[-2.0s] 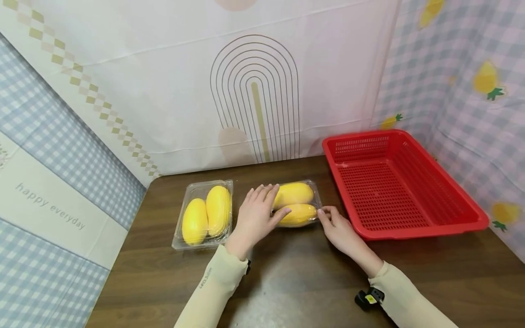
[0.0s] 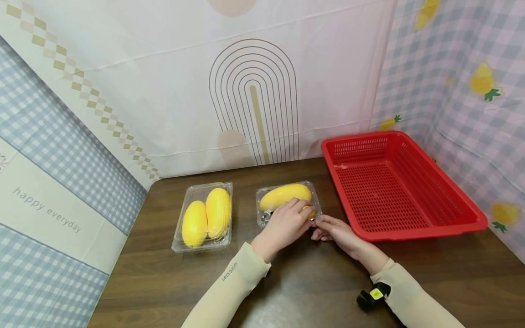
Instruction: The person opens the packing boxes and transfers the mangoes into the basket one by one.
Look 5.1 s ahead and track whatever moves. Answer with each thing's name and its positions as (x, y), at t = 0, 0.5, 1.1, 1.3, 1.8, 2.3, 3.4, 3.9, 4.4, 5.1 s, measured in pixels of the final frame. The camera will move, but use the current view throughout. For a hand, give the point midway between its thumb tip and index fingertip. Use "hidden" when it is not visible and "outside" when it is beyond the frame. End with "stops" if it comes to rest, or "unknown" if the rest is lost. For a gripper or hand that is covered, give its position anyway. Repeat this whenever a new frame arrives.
left hand: (315, 215) (314, 214) (313, 213) (313, 213) (313, 212) (314, 212) (313, 207) (302, 208) (288, 212) (279, 214)

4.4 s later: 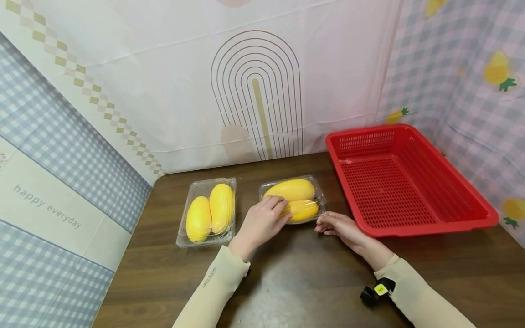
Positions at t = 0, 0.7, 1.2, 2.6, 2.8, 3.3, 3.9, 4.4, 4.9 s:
left hand: (292, 208) (283, 211) (283, 210) (283, 210) (283, 210) (284, 209) (280, 201) (278, 183) (268, 171)
right hand: (320, 220) (320, 220) (320, 220) (285, 223) (286, 223) (286, 223) (286, 226) stops

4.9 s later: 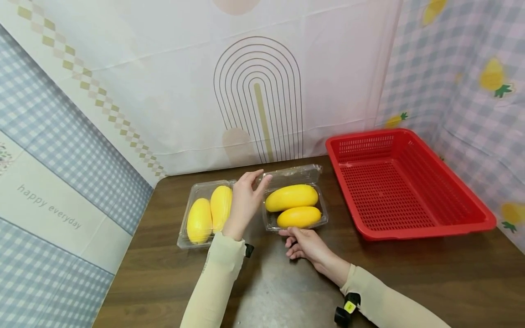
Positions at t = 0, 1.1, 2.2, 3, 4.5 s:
left hand: (269, 173) (263, 184) (264, 190) (266, 197) (267, 203)
right hand: (286, 230) (286, 230) (285, 231) (286, 231) (292, 207)

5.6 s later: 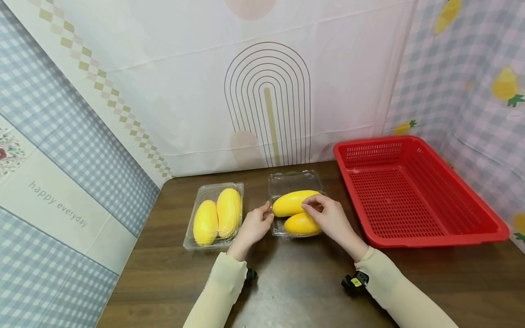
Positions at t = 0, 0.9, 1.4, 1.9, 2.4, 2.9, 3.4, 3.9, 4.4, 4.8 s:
right hand: (304, 205) (304, 201) (304, 198) (301, 198) (298, 200) stops

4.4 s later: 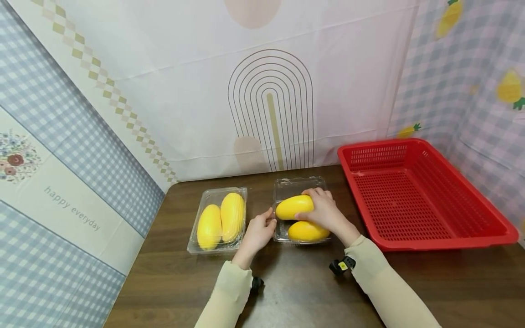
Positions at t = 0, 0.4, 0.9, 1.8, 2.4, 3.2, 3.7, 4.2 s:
large yellow mango: (299, 207) (299, 203) (297, 200) (328, 163) (366, 144) (390, 162) (399, 174) (400, 178)
left hand: (276, 213) (276, 216) (278, 225) stops
right hand: (301, 204) (301, 201) (300, 197) (336, 160) (375, 139) (394, 162) (399, 170) (403, 172)

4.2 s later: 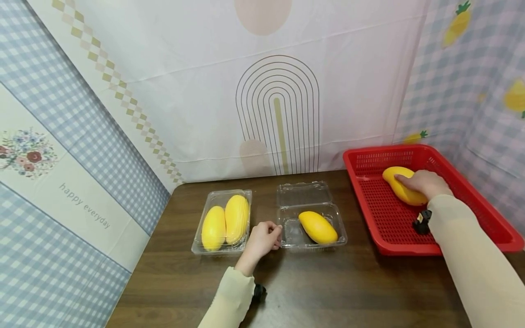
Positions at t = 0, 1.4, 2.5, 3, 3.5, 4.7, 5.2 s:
right hand: (409, 179) (431, 165) (396, 163) (349, 163) (319, 176) (312, 222) (311, 226)

